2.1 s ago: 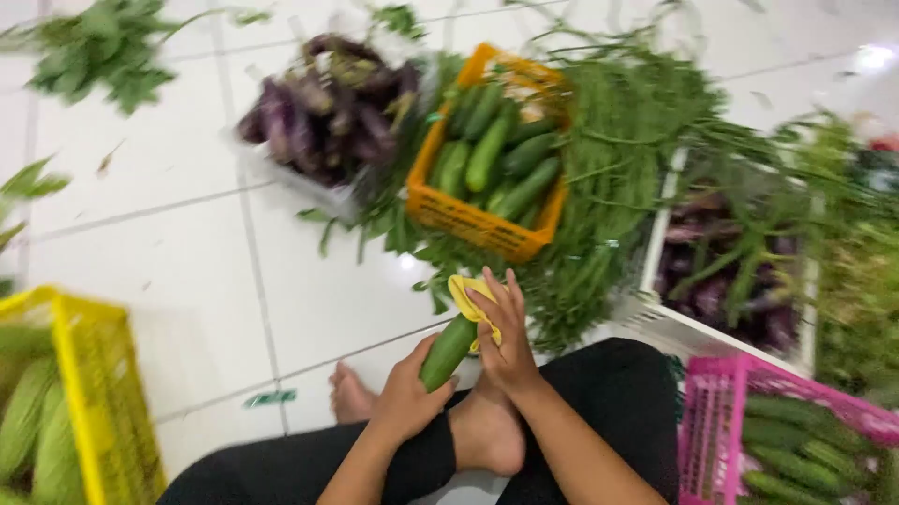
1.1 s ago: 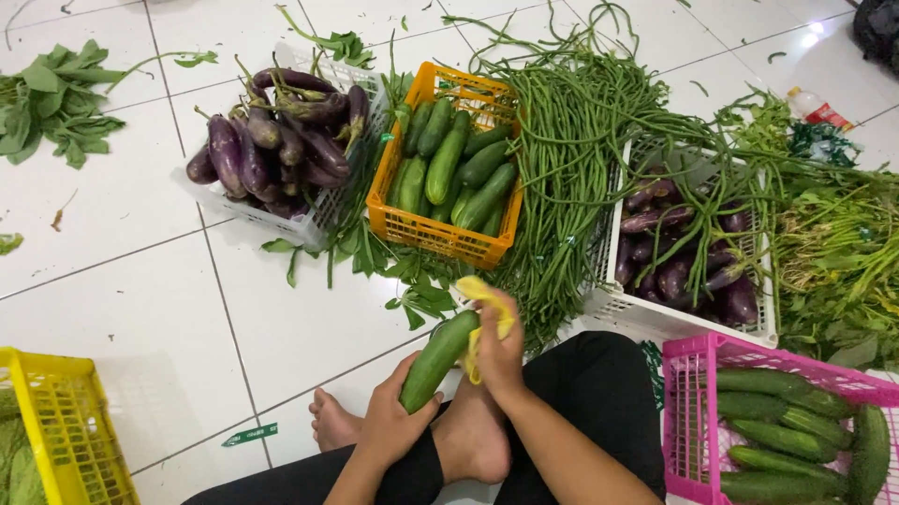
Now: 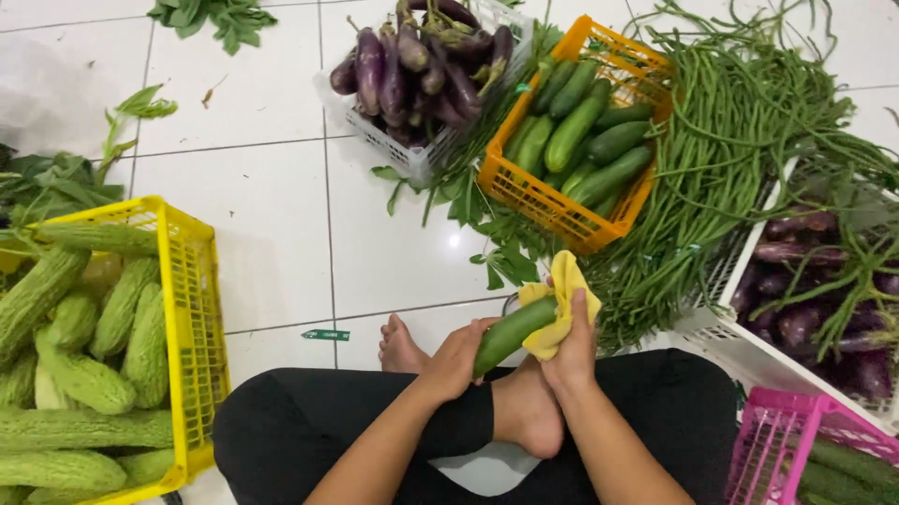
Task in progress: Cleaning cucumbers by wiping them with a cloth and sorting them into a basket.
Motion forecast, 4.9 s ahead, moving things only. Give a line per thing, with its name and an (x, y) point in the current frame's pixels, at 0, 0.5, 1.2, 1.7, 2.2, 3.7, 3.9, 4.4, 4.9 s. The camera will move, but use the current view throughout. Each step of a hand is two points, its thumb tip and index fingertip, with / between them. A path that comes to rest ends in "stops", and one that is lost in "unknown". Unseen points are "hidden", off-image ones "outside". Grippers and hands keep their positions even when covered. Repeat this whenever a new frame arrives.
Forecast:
green cucumber: (515, 332) (482, 350) (483, 335) (455, 325) (439, 303) (558, 353) (537, 340) (549, 350) (461, 312)
yellow cloth: (560, 304) (483, 329) (507, 320) (488, 320) (496, 320) (613, 305) (573, 309) (618, 307) (469, 364)
left hand: (469, 318)/(504, 321) (480, 375)/(473, 345) (489, 359)/(476, 318) (461, 333)/(465, 322) (468, 327)/(464, 288) (539, 379)/(554, 338) (526, 367)/(526, 321) (539, 384)/(532, 339) (441, 305)/(478, 308)
right hand: (583, 287)/(561, 279) (465, 349)/(474, 325) (509, 317)/(513, 323) (485, 329)/(493, 305) (505, 322)/(504, 332) (608, 312)/(652, 277) (562, 324)/(613, 289) (633, 301)/(626, 279) (469, 378)/(486, 329)

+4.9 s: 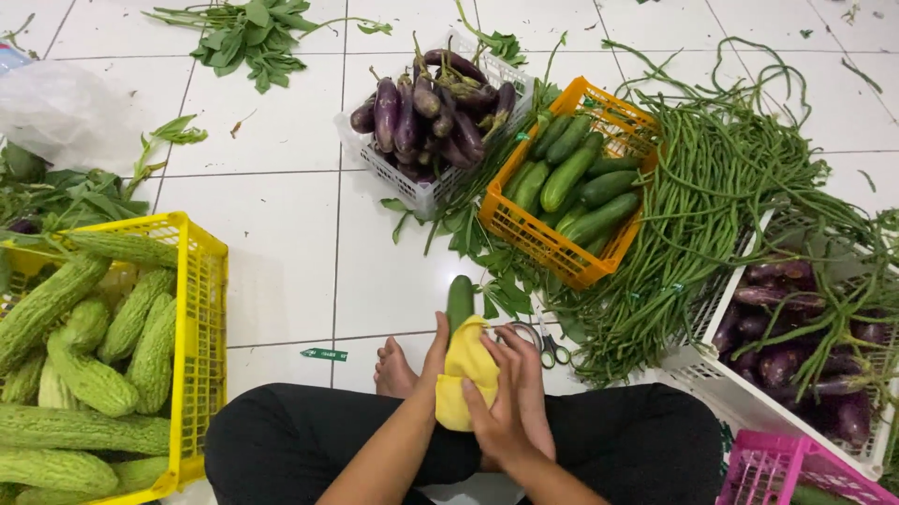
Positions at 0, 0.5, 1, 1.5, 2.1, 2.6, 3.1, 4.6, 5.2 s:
green cucumber: (461, 325) (503, 391) (509, 428) (464, 483) outside (553, 482) (577, 319) (464, 272) (477, 279)
yellow cloth: (466, 373) (517, 349) (524, 346) (463, 469) outside (637, 413) (631, 277) (477, 259) (508, 254)
left hand: (442, 317)/(478, 323) (492, 356)/(509, 329) (513, 425)/(508, 369) outside/(456, 424) outside outside/(511, 477) (581, 346)/(584, 282) (439, 232)/(459, 239) (467, 254)/(477, 245)
right hand: (466, 386)/(484, 340) (527, 363)/(528, 330) (531, 365)/(567, 313) (464, 497)/(485, 410) outside/(632, 485) (623, 433)/(602, 395) (644, 285)/(600, 255) (475, 273)/(475, 275) (517, 262)/(504, 257)

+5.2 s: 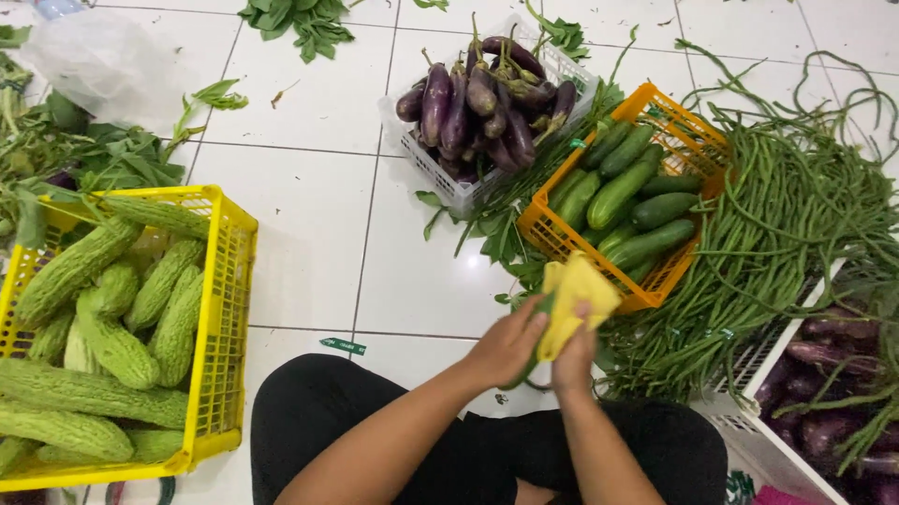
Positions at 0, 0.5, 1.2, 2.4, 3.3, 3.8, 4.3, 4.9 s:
green cucumber: (541, 330) (543, 300) (523, 282) (527, 306) (501, 284) (542, 348) (541, 342) (518, 291)
yellow cloth: (575, 300) (540, 312) (516, 333) (538, 312) (503, 331) (582, 307) (565, 306) (512, 326)
left hand: (543, 314)/(550, 296) (527, 315)/(535, 305) (523, 318)/(507, 262) (498, 281)/(533, 279) (487, 283)/(493, 266) (547, 327)/(551, 311) (541, 314)/(538, 305) (506, 288)/(508, 270)
right hand: (585, 313)/(569, 301) (554, 324)/(538, 312) (527, 343)/(517, 336) (551, 295)/(534, 294) (504, 332)/(514, 297) (601, 313)/(592, 299) (580, 300)/(580, 281) (520, 327)/(531, 293)

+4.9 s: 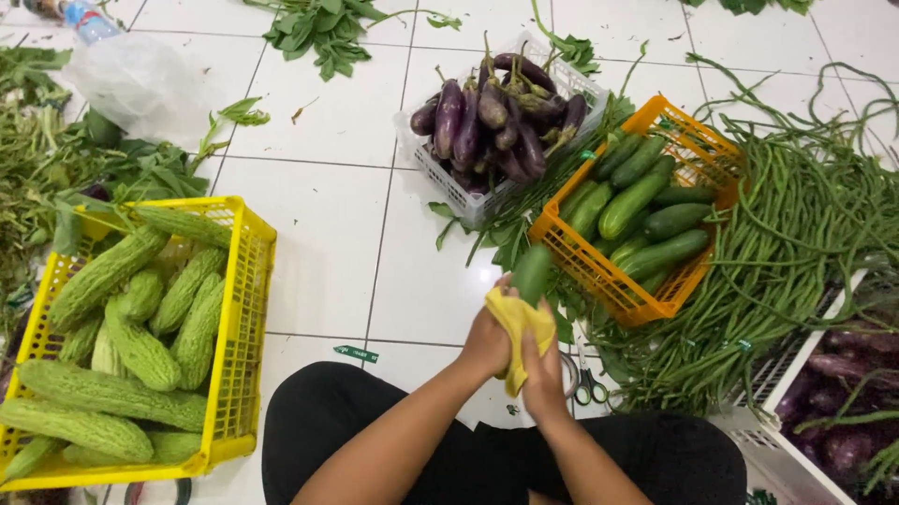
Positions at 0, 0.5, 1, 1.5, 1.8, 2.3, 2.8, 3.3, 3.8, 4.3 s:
green cucumber: (527, 297) (546, 341) (555, 326) (568, 327) (559, 331) (546, 334) (537, 331) (505, 336) (506, 312) (506, 310)
yellow cloth: (521, 332) (575, 311) (573, 314) (619, 306) (608, 303) (586, 313) (574, 312) (535, 325) (522, 352) (527, 363)
left hand: (514, 294)/(517, 277) (547, 328)/(547, 308) (551, 334)/(543, 308) (551, 358)/(543, 282) (546, 333)/(539, 292) (540, 326)/(538, 311) (516, 303)/(525, 306) (491, 285)/(493, 291) (505, 284)/(523, 286) (542, 308)/(521, 297)
right hand: (529, 333)/(540, 300) (583, 317)/(594, 293) (583, 317)/(575, 302) (635, 297)/(636, 296) (626, 302)/(621, 299) (594, 309)/(596, 308) (578, 300)/(581, 301) (503, 357)/(535, 316) (511, 336)/(512, 340) (546, 333)/(518, 335)

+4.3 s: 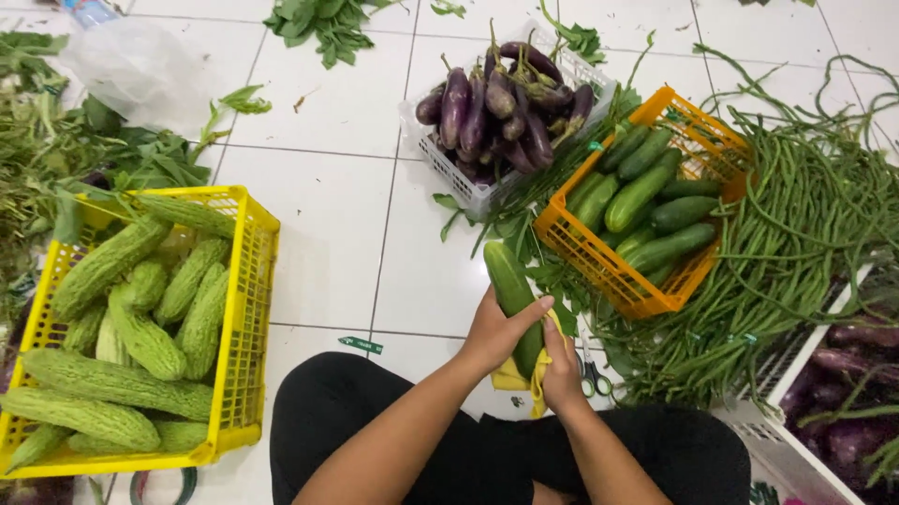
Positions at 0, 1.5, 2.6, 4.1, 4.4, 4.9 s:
green cucumber: (515, 304) (581, 339) (572, 331) (566, 299) (521, 292) (577, 299)
yellow cloth: (535, 358) (608, 295) (607, 291) (632, 296) (555, 323) (591, 321)
left hand: (552, 303)/(530, 292) (566, 382)/(575, 313) (583, 364)/(566, 308) (527, 286)/(533, 270) (523, 280)/(506, 253) (588, 322)/(562, 268)
right hand: (554, 328)/(526, 330) (648, 316)/(627, 286) (586, 297)/(642, 268) (649, 293)/(642, 294) (561, 310)/(557, 311) (595, 315)/(582, 310)

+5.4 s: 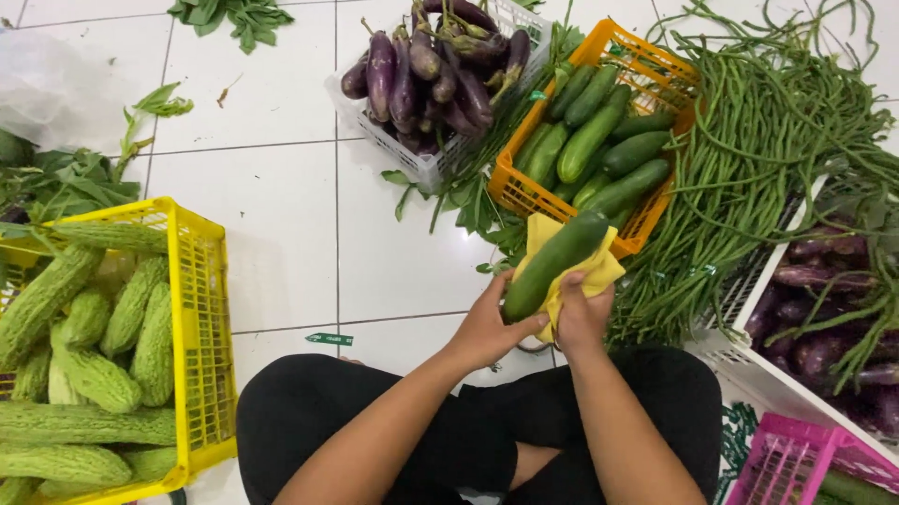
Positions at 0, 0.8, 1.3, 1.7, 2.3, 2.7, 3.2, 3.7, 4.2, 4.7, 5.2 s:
green cucumber: (556, 264) (543, 309) (519, 279) (499, 270) (558, 270) (554, 306) (551, 326) (537, 315) (536, 312) (548, 301) (542, 303)
yellow cloth: (569, 267) (604, 281) (580, 254) (512, 319) (552, 284) (596, 274) (587, 288) (564, 280) (560, 273) (570, 271) (577, 277)
left hand: (545, 318)/(520, 270) (531, 336)/(525, 323) (521, 303)/(487, 265) (521, 284)/(483, 247) (542, 304)/(543, 247) (544, 351)/(536, 340) (540, 369)/(541, 350) (512, 361)/(517, 352) (517, 354)/(518, 342) (529, 337)/(514, 324) (527, 341)/(521, 324)
right hand: (573, 271)/(583, 250) (598, 287)/(599, 290) (558, 236)/(567, 245) (533, 273)/(511, 285) (631, 272)/(570, 248) (665, 258)/(613, 270) (604, 261)/(598, 217) (570, 271)/(569, 259) (580, 261)/(578, 257) (608, 253)/(577, 247) (604, 273)/(596, 247)

